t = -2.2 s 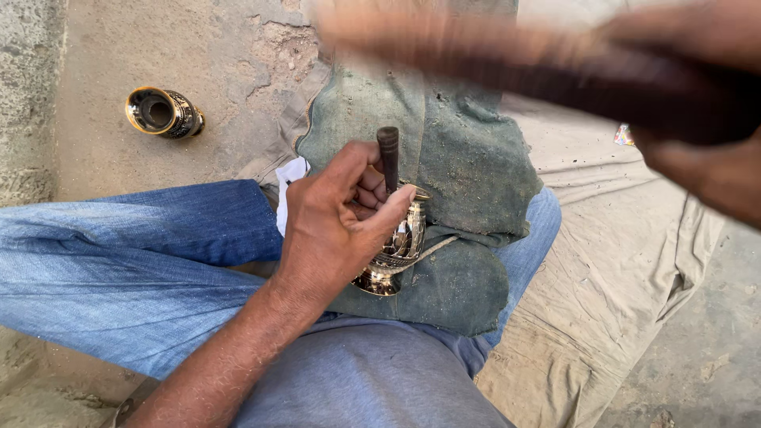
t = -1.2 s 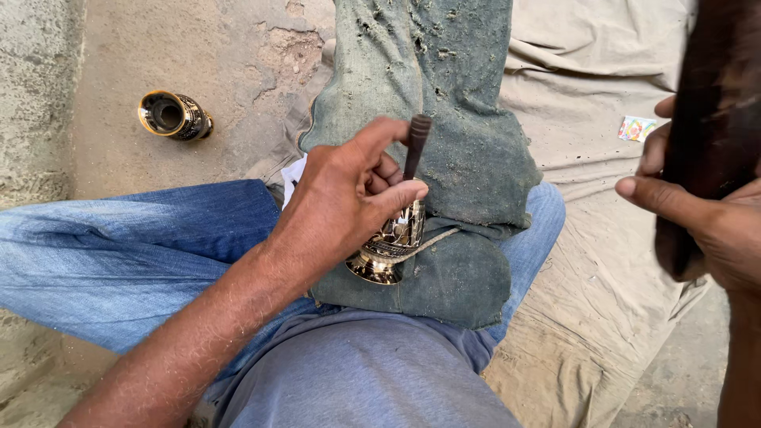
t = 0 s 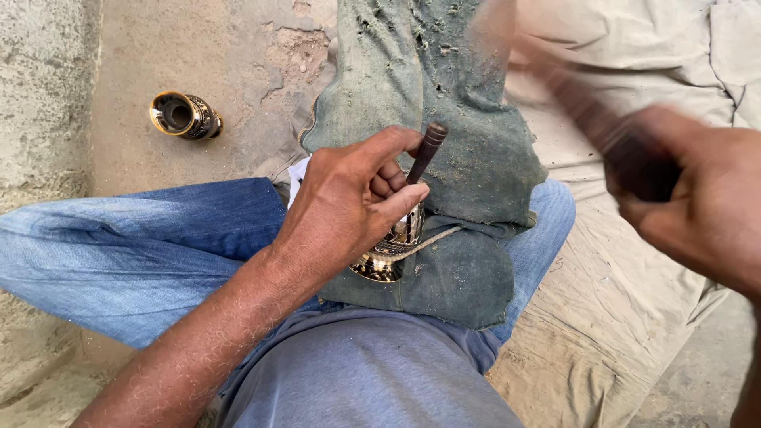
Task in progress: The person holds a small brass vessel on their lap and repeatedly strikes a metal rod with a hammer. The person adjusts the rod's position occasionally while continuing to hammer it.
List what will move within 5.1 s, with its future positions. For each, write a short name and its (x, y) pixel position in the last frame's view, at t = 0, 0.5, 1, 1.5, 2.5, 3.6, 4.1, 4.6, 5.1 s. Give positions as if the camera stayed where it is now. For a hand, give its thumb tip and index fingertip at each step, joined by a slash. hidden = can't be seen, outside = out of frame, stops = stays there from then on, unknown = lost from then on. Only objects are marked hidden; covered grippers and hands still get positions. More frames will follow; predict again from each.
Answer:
dark metal chisel rod: (426, 153) (421, 148) (413, 148) (414, 145) (410, 149) (421, 161) (425, 170) stops
wooden stick mallet: (583, 105) (697, 79) (632, 68) (612, 64) (669, 65) (603, 121) (682, 96) (593, 139) (564, 142)
left hand: (423, 191)/(422, 147) (421, 190)/(413, 140) (417, 185)/(411, 141) (415, 187)/(407, 140) (415, 188)/(405, 140) (423, 204)/(419, 151) (426, 207)/(423, 154) (425, 205)/(421, 153) (429, 209)/(427, 160)
right hand: (630, 196)/(624, 166) (613, 131)/(649, 64) (614, 162)/(624, 101) (598, 138)/(604, 80) (621, 127)/(630, 79) (662, 201)/(669, 154) (668, 195)/(662, 152) (681, 201)/(655, 161) (659, 192)/(643, 157)

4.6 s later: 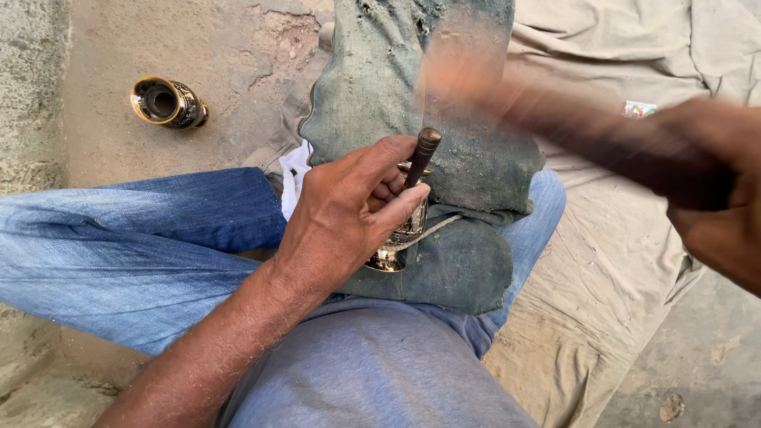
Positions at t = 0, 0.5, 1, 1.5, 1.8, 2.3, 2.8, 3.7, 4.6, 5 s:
dark metal chisel rod: (421, 157) (423, 161) (426, 161) (431, 162) (431, 163) (431, 165) (424, 169) (456, 177) (492, 221) (494, 211)
wooden stick mallet: (583, 128) (556, 131) (634, 94) (580, 139) (584, 118) (700, 141) (577, 152) (635, 234) (624, 249) (706, 239)
left hand: (422, 194)/(419, 142) (426, 198)/(424, 149) (426, 194)/(425, 145) (429, 198)/(429, 149) (429, 198)/(430, 152) (426, 199)/(427, 154) (428, 194)/(426, 149) (446, 216)/(461, 164) (464, 248)/(516, 198) (464, 241)/(506, 196)
right hand: (664, 188)/(642, 149) (645, 180)/(631, 146) (623, 173)/(626, 131) (619, 189)/(610, 154) (616, 188)/(619, 151) (630, 178)/(637, 149) (642, 179)/(647, 150) (576, 275)/(604, 246) (616, 298)/(628, 275) (617, 293)/(630, 271)

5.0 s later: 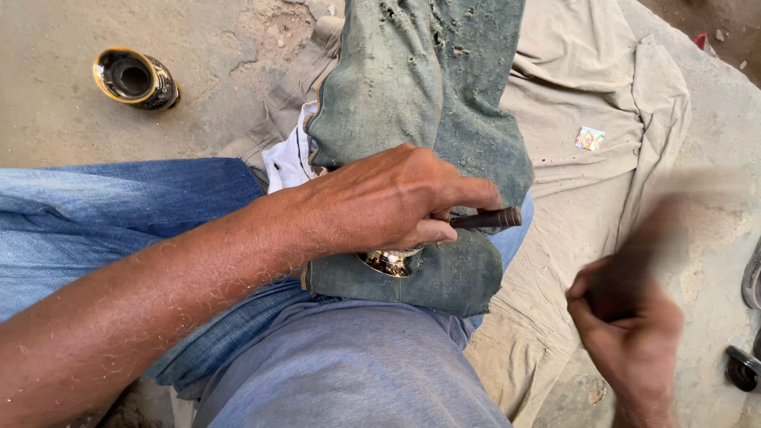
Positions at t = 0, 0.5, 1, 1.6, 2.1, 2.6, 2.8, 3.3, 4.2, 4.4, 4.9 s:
dark metal chisel rod: (483, 220) (487, 211) (467, 210) (465, 205) (462, 208) (385, 142) (400, 154) (397, 161) stops
wooden stick mallet: (642, 250) (683, 265) (671, 248) (604, 238) (578, 233) (623, 312) (611, 258) (648, 105) (647, 169) (644, 173) (574, 101)
left hand: (452, 247)/(495, 206) (458, 243)/(500, 196) (438, 238)/(475, 194) (438, 236)/(474, 185) (434, 236)/(470, 184) (396, 187)/(392, 138) (407, 196)/(396, 162) (411, 197)/(394, 167) (404, 207)/(395, 157) (400, 207)/(393, 157) (405, 201)/(394, 149)
right hand: (569, 294)/(582, 275) (597, 268)/(633, 245) (578, 276)/(611, 257) (569, 267)/(592, 245) (593, 268)/(602, 244) (523, 267)/(583, 262) (494, 253)/(536, 233) (597, 178)/(598, 178) (590, 181)/(616, 168) (585, 189)/(616, 170) (607, 184)/(624, 148)

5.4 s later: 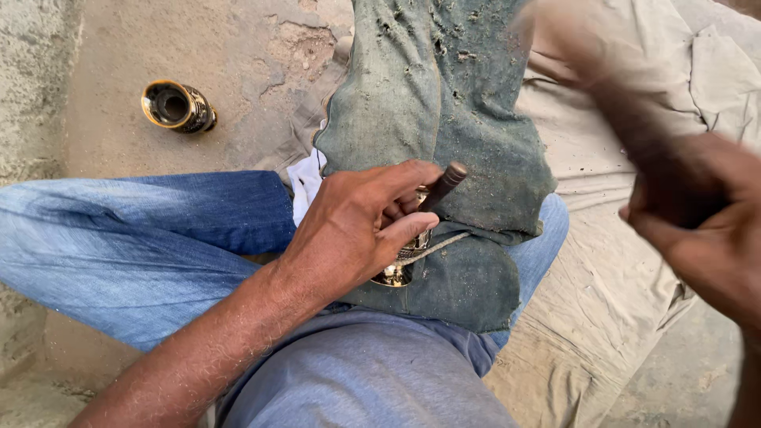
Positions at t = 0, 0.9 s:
dark metal chisel rod: (441, 188) (479, 214)
wooden stick mallet: (624, 117) (629, 228)
left hand: (434, 225)/(437, 176) (455, 240)/(488, 191)
right hand: (635, 207)/(650, 200) (601, 316)/(635, 277)

